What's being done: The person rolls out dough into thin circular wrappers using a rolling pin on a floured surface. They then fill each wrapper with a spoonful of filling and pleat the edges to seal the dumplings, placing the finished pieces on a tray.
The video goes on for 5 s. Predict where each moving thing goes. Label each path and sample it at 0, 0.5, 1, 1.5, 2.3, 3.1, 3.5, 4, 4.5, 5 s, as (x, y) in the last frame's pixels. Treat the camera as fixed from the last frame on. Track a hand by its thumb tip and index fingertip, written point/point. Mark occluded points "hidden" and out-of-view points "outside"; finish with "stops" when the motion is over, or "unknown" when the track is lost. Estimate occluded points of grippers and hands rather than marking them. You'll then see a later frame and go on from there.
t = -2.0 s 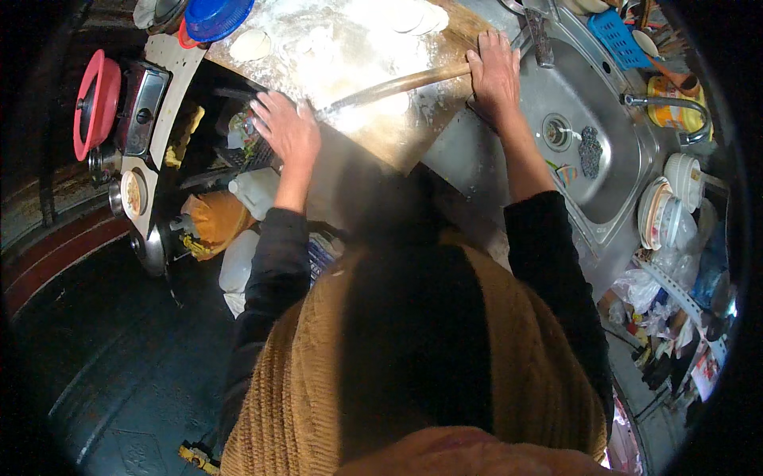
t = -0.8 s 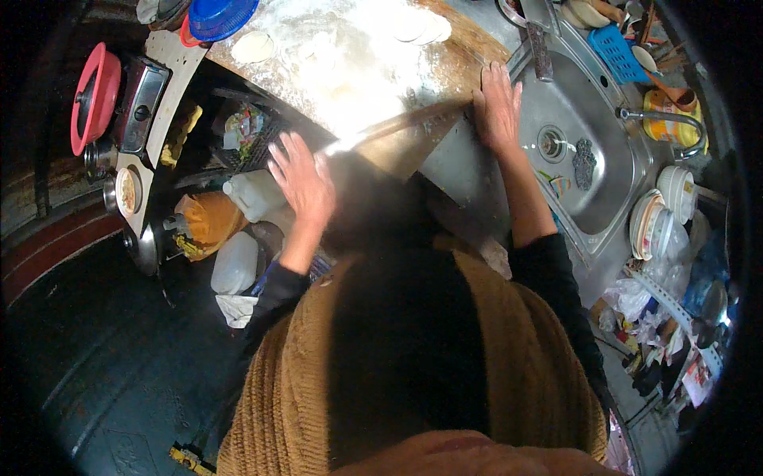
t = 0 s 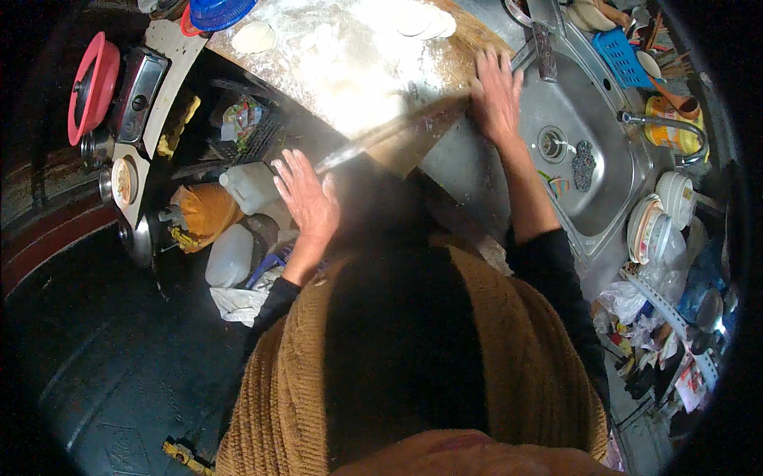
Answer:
long wooden rolling pin: (399, 124) (390, 100) (388, 101) (449, 30) (492, 52) (457, 41) (451, 43) (421, 74) (406, 109) (399, 97)
round white dough wrapper: (381, 111) (385, 109) (387, 120) (393, 115) (413, 20) stops
round white dough wrapper: hidden hidden hidden hidden (321, 30) (394, 50) (411, 67) (376, 113) (386, 118) (390, 116)
left hand: (326, 173)/(293, 150) (301, 122)/(270, 106) (361, 113)/(349, 85) (393, 131)/(393, 126) (347, 33)/(330, 13) (394, 57)/(398, 42) (407, 83)/(418, 71) (378, 114)/(384, 98) (328, 100)/(304, 77) (315, 100)/(288, 83)
right hand: (473, 78)/(482, 52) (472, 70)/(477, 44) (457, 106)/(463, 97) (513, 109)/(523, 103) (539, 140)/(544, 138) (527, 134)/(537, 129) (524, 135)/(535, 130) (503, 122)/(510, 113) (482, 109)/(492, 82) (473, 81)/(486, 54)

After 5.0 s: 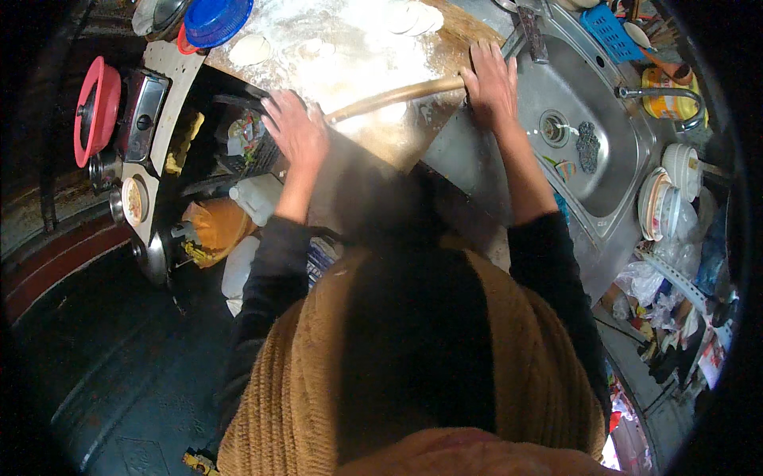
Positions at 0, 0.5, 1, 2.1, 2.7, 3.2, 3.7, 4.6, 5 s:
long wooden rolling pin: (396, 95) (398, 109) (394, 106) (398, 115) (405, 132) (402, 68) (473, 34) (496, 41) (427, 57)
round white dough wrapper: (389, 114) (390, 115) (393, 119) (395, 126) (394, 120) (397, 124) (401, 123) (395, 15) (395, 15)
round white dough wrapper: hidden hidden hidden hidden hidden hidden hidden (350, 55) (376, 106)
left hand: (315, 105)/(287, 91) (322, 128)/(294, 111) (321, 145)/(293, 130) (323, 152)/(295, 135) (322, 155)/(298, 132) (377, 117)/(371, 99) (395, 113)/(397, 110) (367, 69)/(370, 62) (379, 110)/(384, 103)
right hand: (466, 72)/(476, 45) (475, 80)/(481, 58) (461, 60)/(468, 34) (474, 73)/(482, 47) (487, 116)/(497, 87) (482, 103)/(492, 94) (528, 111)/(538, 110) (546, 126)/(555, 124) (505, 107)/(516, 99)

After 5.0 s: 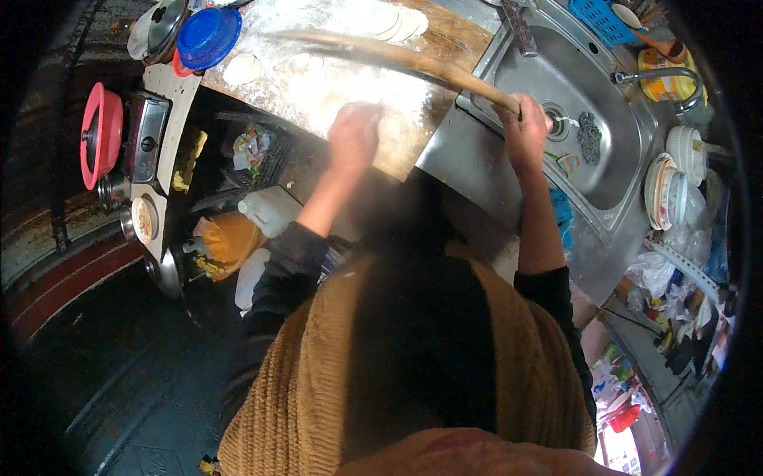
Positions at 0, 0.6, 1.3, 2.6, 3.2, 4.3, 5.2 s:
long wooden rolling pin: (417, 61) (392, 73) (402, 120) (402, 115) (400, 108) (395, 119) (392, 127)
round white dough wrapper: (370, 114) (396, 122) (395, 124) (395, 123) (395, 119) (390, 118) (382, 117)
left hand: (374, 118)/(377, 110) (390, 123)/(400, 113) (334, 122)/(304, 102) (327, 141)/(296, 123) (324, 129)/(292, 115) (344, 114)/(337, 92) (337, 124)/(320, 106)
right hand: (500, 105)/(510, 96) (474, 94)/(483, 81) (474, 100)/(483, 70) (476, 82)/(481, 56) (476, 76)/(483, 52) (464, 115)/(468, 108) (462, 119)/(461, 107)

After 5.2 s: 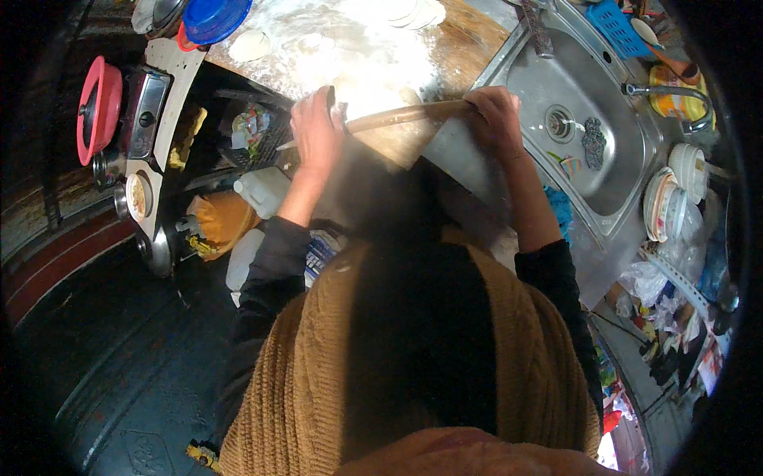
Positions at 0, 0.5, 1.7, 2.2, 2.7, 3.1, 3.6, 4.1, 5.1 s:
long wooden rolling pin: (398, 115) (388, 115) (415, 116) (409, 123) (409, 126) (412, 131) (407, 131) (408, 108) (414, 111)
round white dough wrapper: (389, 105) (385, 114) (394, 9) stops
round white dough wrapper: hidden hidden (322, 47) (327, 53) (370, 64) (415, 66) (408, 108) (401, 115) (399, 111)
left hand: (342, 109)/(325, 89) (348, 114)/(326, 91) (329, 6)/outside (329, 75)/(343, 60) (371, 64)/(372, 56) (417, 64)/(425, 57) (394, 107)/(406, 93) (346, 105)/(330, 76) (339, 124)/(315, 100)
right hand: (469, 112)/(470, 100) (463, 116)/(462, 94) (491, 130)/(491, 113) (480, 129)/(481, 116) (484, 134)/(480, 118) (478, 135)/(479, 122) (475, 136)/(473, 122) (488, 117)/(491, 92) (487, 93)/(497, 68)

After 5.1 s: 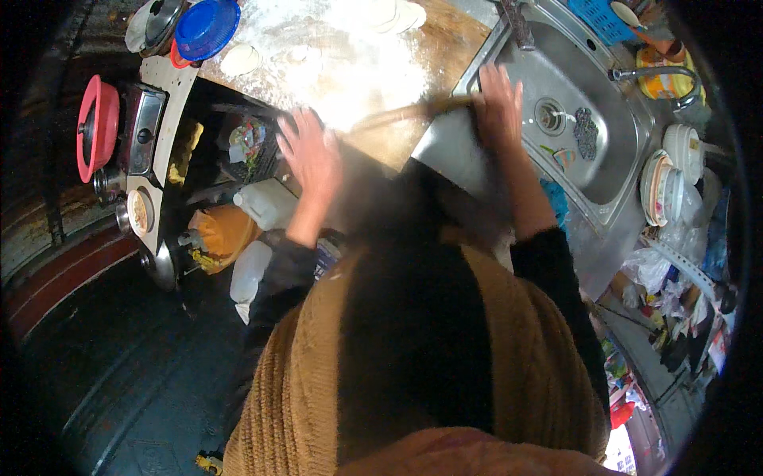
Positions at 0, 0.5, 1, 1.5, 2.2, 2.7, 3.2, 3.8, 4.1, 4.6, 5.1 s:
long wooden rolling pin: (403, 113) (397, 113) (390, 102) (398, 128) (399, 121) (396, 127) (383, 87) (439, 22) (462, 12) (468, 23) (464, 31)
round white dough wrapper: (387, 114) (389, 116) (395, 115) (386, 114) (385, 115) (392, 128) (387, 114) (390, 98) (392, 26) (381, 16) (381, 16)
round white dough wrapper: (299, 54) (299, 54) (299, 54) (299, 54) (299, 54) (299, 54) (299, 54) (299, 54) (299, 54) (303, 52) (336, 58)
left hand: (329, 131)/(305, 108) (327, 148)/(301, 129) (314, 128)/(287, 112) (328, 160)/(301, 142) (321, 150)/(290, 134) (315, 152)/(290, 133) (387, 136)/(387, 119) (386, 87)/(386, 83) (372, 12)/(371, 4) (320, 63)/(325, 49) (344, 67)/(350, 57)
right hand: (474, 90)/(482, 65) (461, 78)/(468, 53) (457, 64)/(462, 39) (473, 93)/(478, 69) (476, 88)/(479, 62) (468, 109)/(473, 79) (451, 97)/(458, 86) (493, 78)/(497, 71) (515, 83)/(518, 77) (521, 92)/(523, 85) (513, 91)/(515, 85)

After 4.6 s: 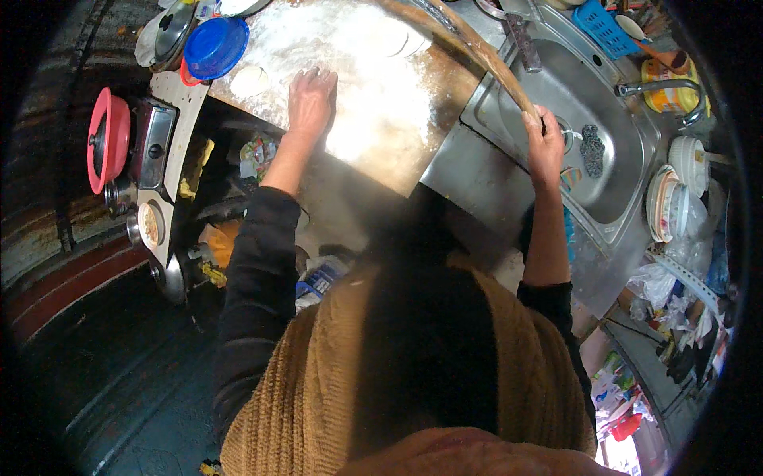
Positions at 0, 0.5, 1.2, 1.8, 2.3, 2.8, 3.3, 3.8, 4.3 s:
long wooden rolling pin: (475, 45) (470, 53) (402, 128) (397, 116) (397, 124) (392, 111) (395, 130) (382, 105) (392, 129)
round white dough wrapper: (312, 76) (344, 83) (376, 135) (365, 137) (373, 136) (376, 134) (368, 131) (375, 130) (368, 123)
left hand: (330, 86)/(334, 72) (353, 90)/(358, 80) (325, 133)/(303, 111) (322, 117)/(292, 99) (327, 147)/(296, 130) (316, 120)/(281, 107) (324, 158)/(292, 144) (301, 122)/(268, 116) (316, 154)/(286, 141)
right hand: (527, 115)/(529, 107) (519, 114)/(521, 107) (471, 133)/(472, 118) (469, 99)/(478, 72) (466, 88)/(477, 63) (465, 80)/(476, 55) (465, 93)/(472, 67) (451, 66)/(457, 41) (466, 88)/(473, 64)

